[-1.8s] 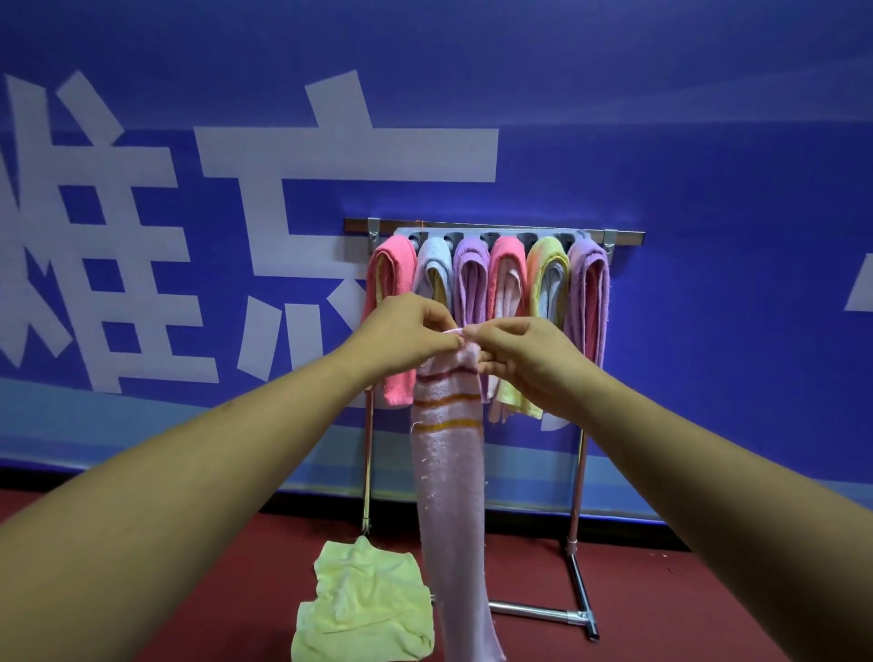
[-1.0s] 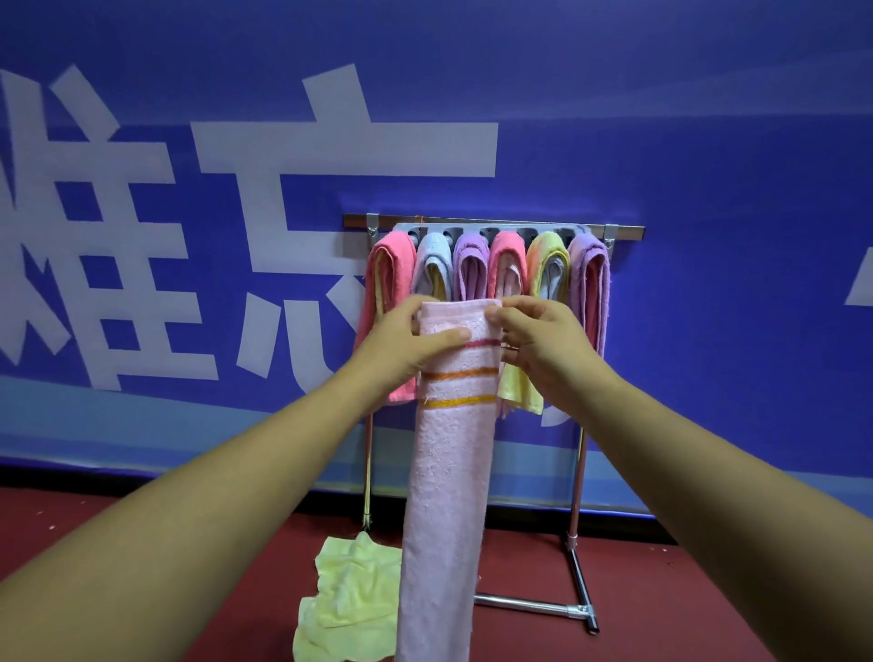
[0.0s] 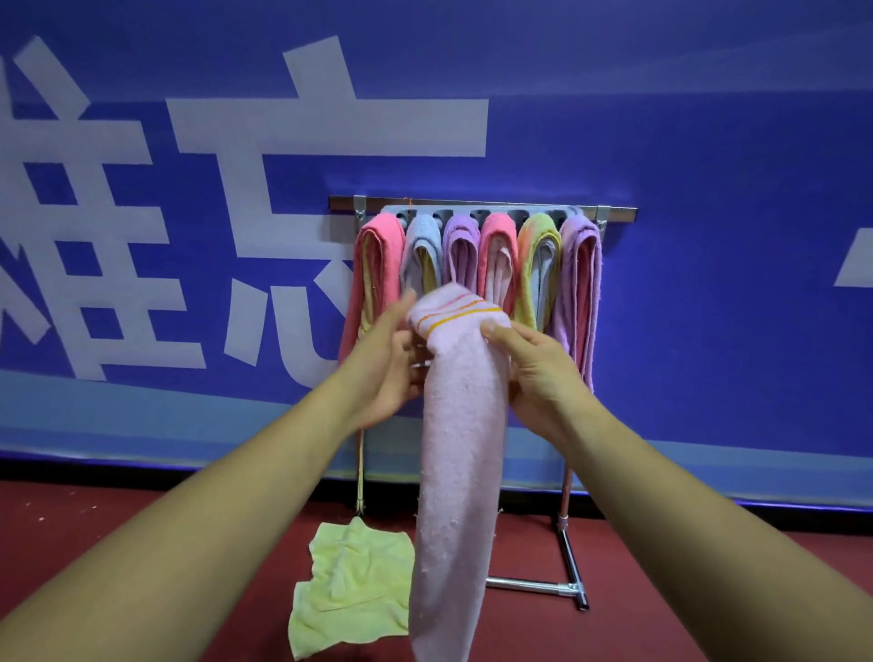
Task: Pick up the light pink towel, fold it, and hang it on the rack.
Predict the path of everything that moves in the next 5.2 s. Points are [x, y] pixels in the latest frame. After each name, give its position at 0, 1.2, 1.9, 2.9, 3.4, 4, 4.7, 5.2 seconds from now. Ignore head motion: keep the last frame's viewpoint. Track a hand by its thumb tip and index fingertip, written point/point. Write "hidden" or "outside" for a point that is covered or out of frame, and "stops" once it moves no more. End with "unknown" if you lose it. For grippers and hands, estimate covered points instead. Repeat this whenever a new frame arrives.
light pink towel with stripes: [460, 457] [495, 445] [494, 449] [571, 388] [559, 299] [559, 292] [564, 303] [575, 298]
left hand: [421, 299]/[456, 334] [483, 365]/[488, 373] [507, 341]/[519, 340] [592, 281]/[599, 292] [585, 228]/[584, 234] [571, 217]/[565, 226] [595, 247]/[586, 245] [598, 226]/[579, 222]
right hand: [482, 329]/[469, 328] [506, 330]/[495, 338] [535, 348]/[524, 346] [599, 281]/[578, 297] [607, 223]/[596, 235] [591, 211]/[592, 218] [592, 232]/[597, 230] [594, 225]/[594, 232]

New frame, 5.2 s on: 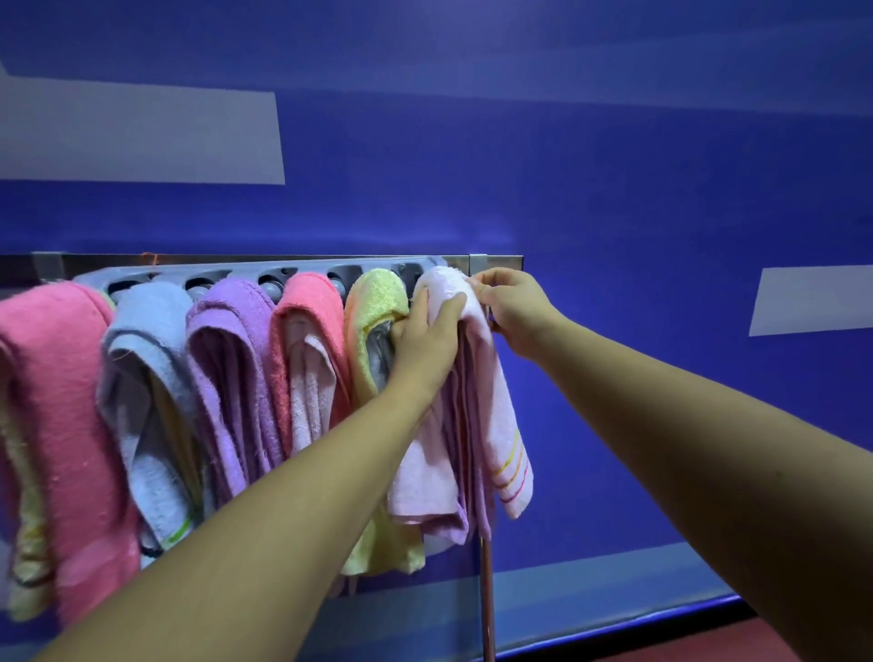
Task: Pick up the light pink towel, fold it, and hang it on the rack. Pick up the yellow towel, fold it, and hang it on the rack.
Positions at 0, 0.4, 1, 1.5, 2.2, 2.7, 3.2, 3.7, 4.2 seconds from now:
light pink towel with stripes: [457, 389] [439, 380] [446, 381] [440, 385] [436, 383] [426, 393] [430, 399] [385, 484] [385, 484]
left hand: [464, 286]/[439, 279] [446, 295]/[434, 289] [467, 351]/[448, 318] [453, 401]/[457, 368] [438, 470]/[458, 443] [458, 466]/[438, 418] [442, 576]/[431, 513] outside outside
right hand: [464, 282]/[465, 293] [472, 268]/[468, 274] [476, 322]/[473, 337] [485, 334]/[467, 341] [412, 370]/[447, 323] [450, 414]/[455, 393] [470, 550]/[470, 507] outside outside

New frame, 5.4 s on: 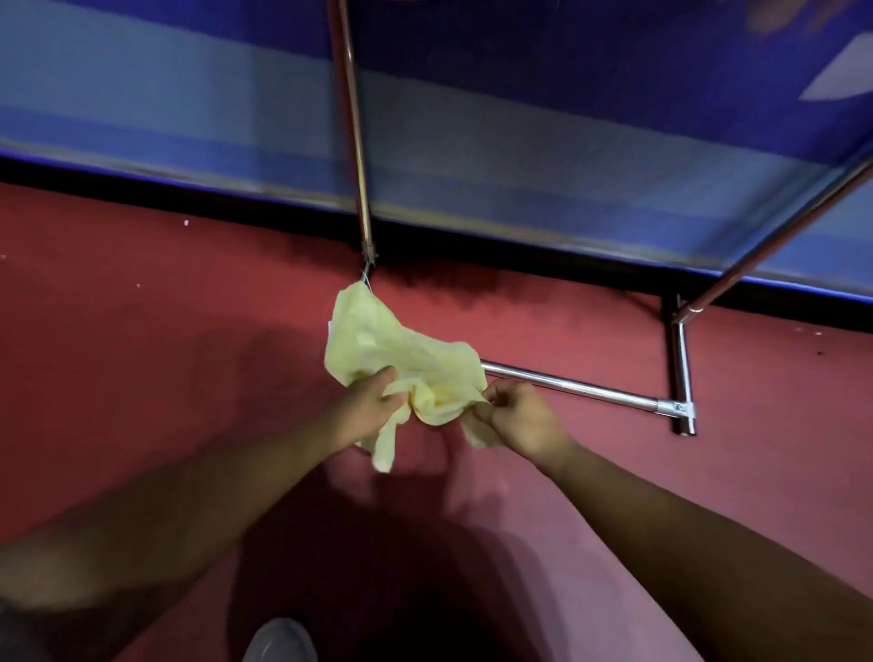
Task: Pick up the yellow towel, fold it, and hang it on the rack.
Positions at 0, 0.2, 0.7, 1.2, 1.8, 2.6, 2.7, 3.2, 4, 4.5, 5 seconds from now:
pale yellow towel: [402, 369] [460, 397] [685, 576] outside [604, 497] [607, 509] [615, 516] [585, 584] [588, 584] hidden hidden
left hand: [403, 395]/[398, 394] [456, 342]/[442, 352] unknown
right hand: [473, 409]/[481, 412] [528, 381]/[539, 392] outside unknown

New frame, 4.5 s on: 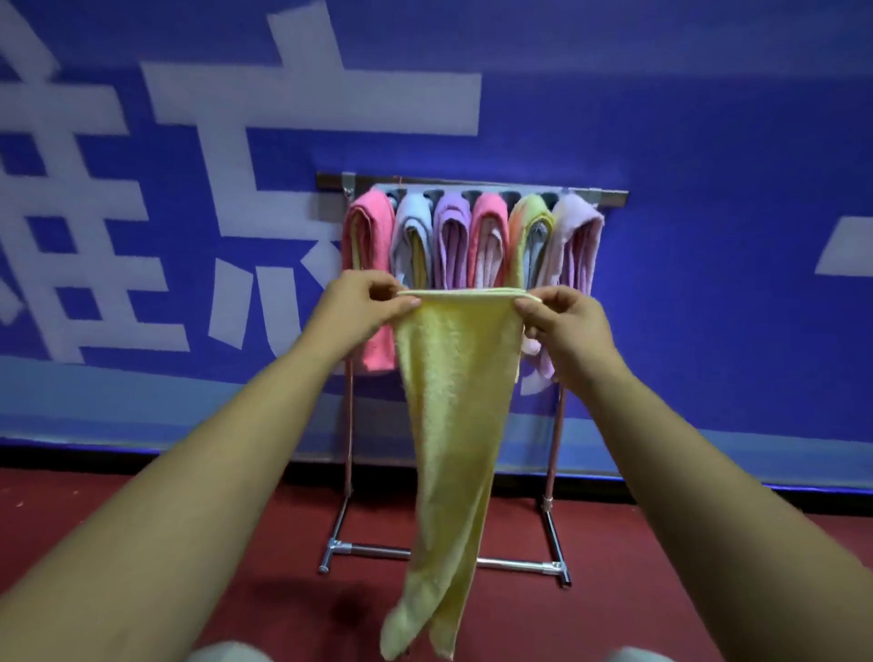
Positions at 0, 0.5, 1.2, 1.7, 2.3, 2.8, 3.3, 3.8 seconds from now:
pale yellow towel: [453, 457] [471, 416] [511, 439] [508, 450] [459, 444] [475, 451] [471, 437] [453, 439]
left hand: [417, 300]/[408, 301] [438, 224]/[428, 222] [468, 277]/[487, 262] [528, 292]/[524, 293] [500, 247]/[492, 254] [492, 274]/[462, 292] [485, 259]/[485, 260] [443, 243]/[430, 247]
right hand: [518, 303]/[522, 306] [563, 226]/[569, 235] [571, 245]/[572, 242] [536, 265]/[534, 262] [502, 237]/[486, 257] [525, 263]/[509, 269] [524, 241]/[499, 239] [477, 367]/[469, 369]

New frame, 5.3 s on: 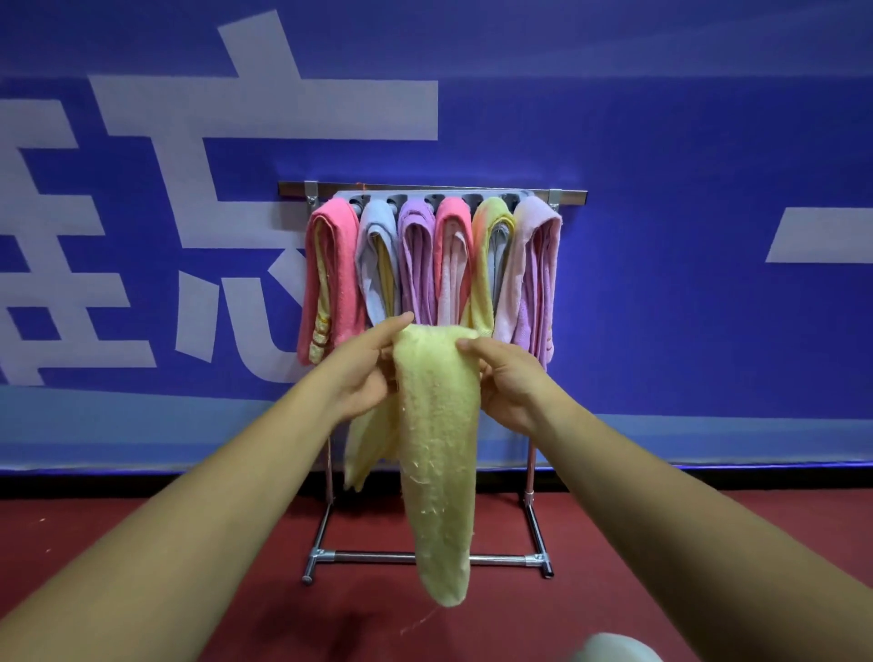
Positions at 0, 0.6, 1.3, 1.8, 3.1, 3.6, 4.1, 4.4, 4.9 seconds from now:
pale yellow towel: [436, 437] [425, 440] [423, 426] [405, 400] [408, 156] [433, 151] [407, 204] [408, 222] [407, 207]
left hand: [415, 321]/[428, 339] [431, 340]/[440, 336] [411, 332]/[425, 337] [403, 346]/[405, 353] [399, 156]/[398, 138] [418, 133]/[410, 160] [401, 201]/[400, 205] [405, 209]/[399, 220] [414, 194]/[416, 206]
right hand: [455, 345]/[443, 350] [466, 360]/[465, 361] [419, 321]/[421, 338] [430, 338]/[432, 347] [426, 146]/[436, 137] [437, 139]/[451, 134] [422, 186]/[429, 188] [421, 201]/[426, 210] [430, 199]/[426, 208]

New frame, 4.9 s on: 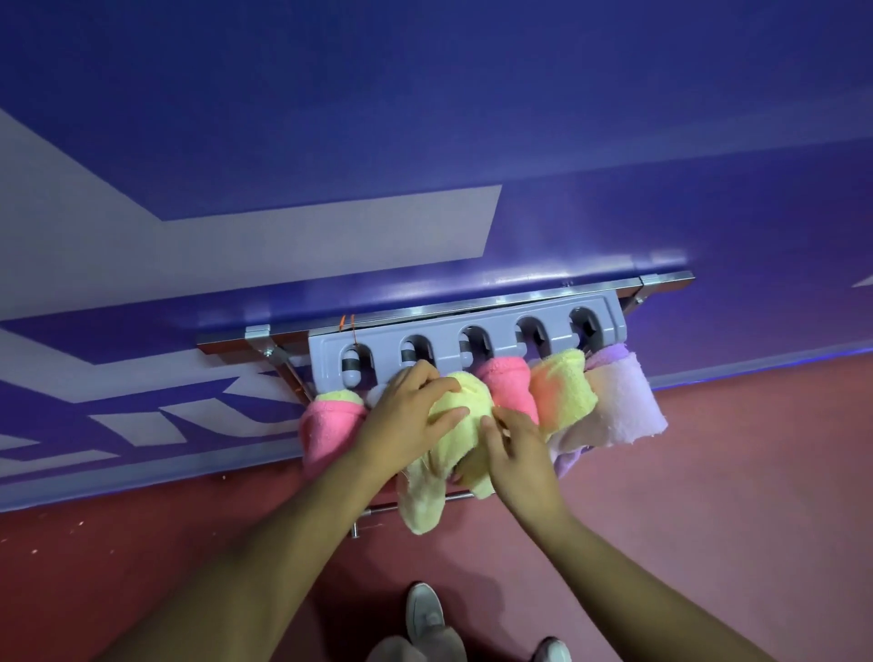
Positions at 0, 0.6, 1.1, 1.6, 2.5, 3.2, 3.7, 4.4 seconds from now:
pale yellow towel: [453, 434] [450, 440] [460, 433] [470, 426] [462, 426] [459, 420] [454, 417] [456, 408]
left hand: [461, 407]/[456, 390] [449, 415]/[450, 389] [468, 421]/[440, 399] [451, 412]/[436, 399] [442, 418]/[443, 395] [461, 457]/[433, 419] [430, 454]/[426, 428] [465, 482]/[440, 432]
right hand: [487, 420]/[484, 436] [473, 395]/[470, 423] [464, 394]/[460, 417] [482, 395]/[453, 415] [489, 415]/[465, 398] [484, 440]/[466, 431] [478, 450]/[476, 405] [475, 476]/[462, 448]

